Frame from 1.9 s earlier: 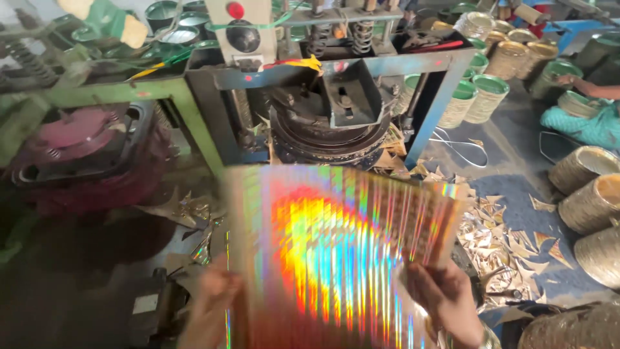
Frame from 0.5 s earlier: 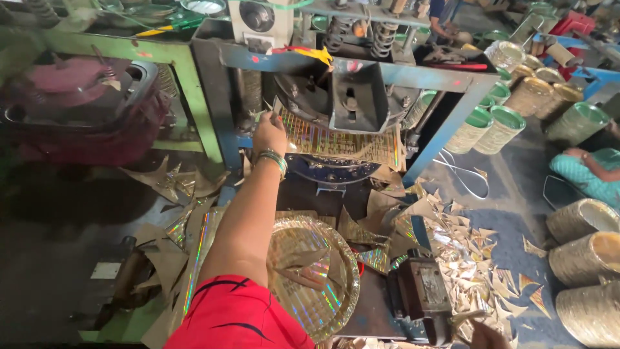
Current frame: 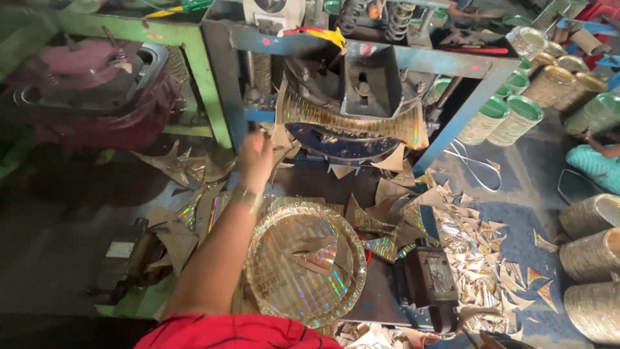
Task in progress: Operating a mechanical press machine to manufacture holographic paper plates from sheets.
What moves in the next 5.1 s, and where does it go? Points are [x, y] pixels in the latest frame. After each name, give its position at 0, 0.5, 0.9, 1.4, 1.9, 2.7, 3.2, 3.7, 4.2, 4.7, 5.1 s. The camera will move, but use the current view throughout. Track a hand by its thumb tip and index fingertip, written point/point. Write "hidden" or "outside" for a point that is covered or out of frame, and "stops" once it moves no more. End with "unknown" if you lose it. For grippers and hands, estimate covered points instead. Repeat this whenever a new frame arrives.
gold holographic paper plate: [305, 264] [305, 265] [375, 268] [532, 336] outside hidden hidden hidden hidden hidden hidden
holographic sheet / paper plate: [232, 233] [232, 233] [232, 233] [232, 233] [232, 233] [196, 244] [158, 231] [172, 236] [172, 234] [172, 230] [171, 229]
metal press control lever: hidden [480, 340] [476, 330] [470, 317] stops
left hand: [269, 138]/[261, 137] [270, 235]/[256, 230] [326, 269]/[334, 256] [293, 228]/[288, 217] [274, 225]/[272, 221] [256, 215]/[258, 197] [249, 215]/[252, 191] [252, 216]/[250, 215] [247, 214]/[248, 206] stops

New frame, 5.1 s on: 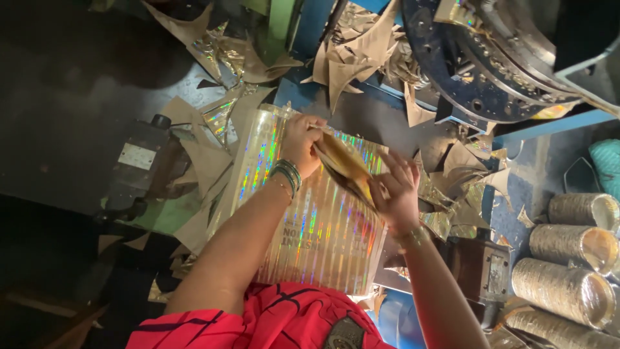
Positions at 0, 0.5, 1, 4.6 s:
holographic sheet / paper plate: [315, 215] [314, 214] [364, 232] hidden
left hand: [318, 143]/[321, 141] [315, 144]/[322, 135] [340, 149]/[339, 139] unknown
right hand: [373, 180]/[376, 173] [378, 204]/[376, 194] [559, 344]/[559, 324] [507, 121]/[531, 84]

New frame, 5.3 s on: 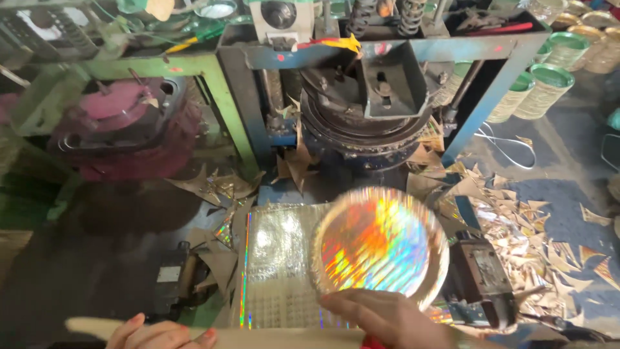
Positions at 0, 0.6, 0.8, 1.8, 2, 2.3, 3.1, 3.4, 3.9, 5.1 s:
holographic sheet / paper plate: [378, 248] hidden hidden [379, 276] [379, 276] [379, 276] [387, 267] [453, 291] outside outside
holographic sheet / paper plate: [252, 339] [352, 277] [351, 279] [374, 130] [374, 130] [379, 121] hidden hidden hidden hidden
left hand: [207, 328]/[204, 335] [290, 273]/[288, 281] [290, 291]/[291, 301] [304, 110]/[302, 110] [307, 107]/[305, 109] [292, 97]/[289, 103] [356, 239]/[346, 234] [408, 300]/[414, 280] [430, 316]/[435, 298] [306, 243]/[300, 233]
right hand: [353, 348]/[329, 299] [408, 258]/[404, 250] [410, 268]/[409, 263] [538, 298]/[535, 291] unknown

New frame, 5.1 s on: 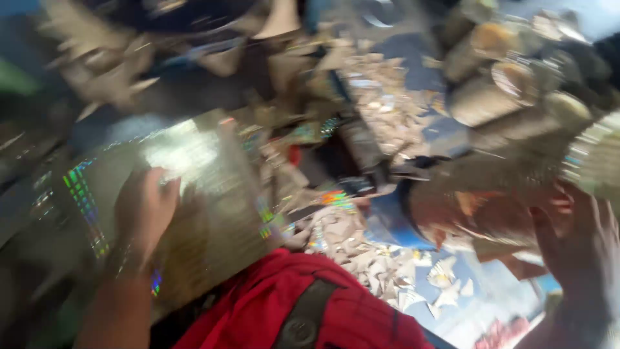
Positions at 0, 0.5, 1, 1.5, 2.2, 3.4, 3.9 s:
holographic paper sheet: [184, 213] [192, 215] [190, 211] [191, 202] [188, 204] [187, 205] [194, 204]
pointed foil paper offcut: [280, 172] [280, 172] [315, 43] hidden hidden hidden hidden
bunch of paper offcuts: hidden [270, 118] [270, 118] [298, 77] [321, 85] stops
left hand: [177, 180]/[163, 171] [159, 148]/[149, 139] [156, 147]/[145, 136] [148, 143]/[145, 129] [141, 147]/[138, 132] [136, 154]/[132, 138] [142, 154]/[141, 147]
right hand: [535, 211]/[562, 191] [263, 205]/[282, 164] [307, 76]/[341, 31] [298, 77]/[297, 65] [274, 152]/[267, 129] [218, 128]/[208, 113] [213, 135]/[207, 126]

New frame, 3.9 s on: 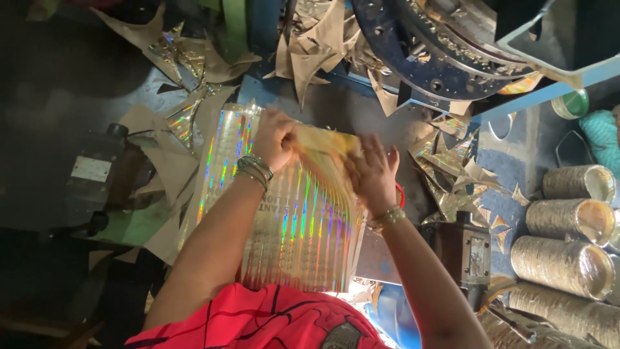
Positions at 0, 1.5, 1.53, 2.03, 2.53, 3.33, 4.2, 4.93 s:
holographic sheet / paper plate: hidden hidden hidden [431, 45] [431, 45] [431, 45] [431, 45] [437, 100]
holographic paper sheet: [295, 208] [294, 210] [293, 212] [301, 216] [303, 215] [305, 215] outside outside
metal press control lever: [499, 286] hidden hidden [512, 313] hidden hidden hidden hidden
triangular holographic offcut: hidden hidden hidden hidden hidden [413, 51] [413, 51] [351, 91]
left hand: [285, 140]/[292, 137] [294, 144]/[299, 131] [295, 145]/[300, 131] [305, 147]/[314, 134] [307, 149]/[315, 136] [307, 146]/[312, 127] outside outside
right hand: [350, 164]/[350, 153] [454, 265]/[452, 254] [474, 275]/[476, 262] [515, 337]/[512, 330] unknown

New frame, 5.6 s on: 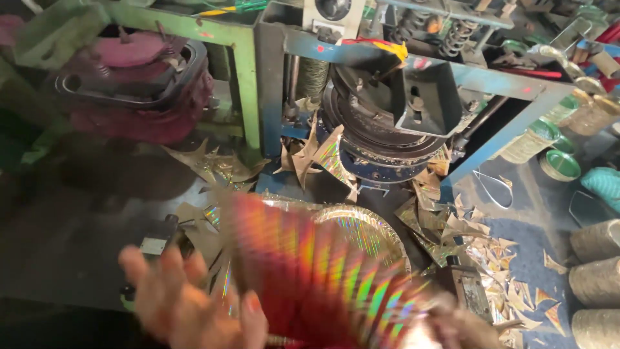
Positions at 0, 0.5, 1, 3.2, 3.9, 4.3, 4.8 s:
holographic sheet / paper plate: [360, 238] [360, 238] [360, 238] [360, 238] [452, 268] outside outside
holographic paper sheet: hidden hidden [421, 269] [394, 128] [394, 128] hidden hidden
left hand: [246, 284]/[237, 273] [341, 149]/[319, 126] [302, 250]/[309, 254] [296, 178]/[293, 180] [341, 245]/[339, 234] [380, 256]/[385, 238] [347, 250]/[347, 240]

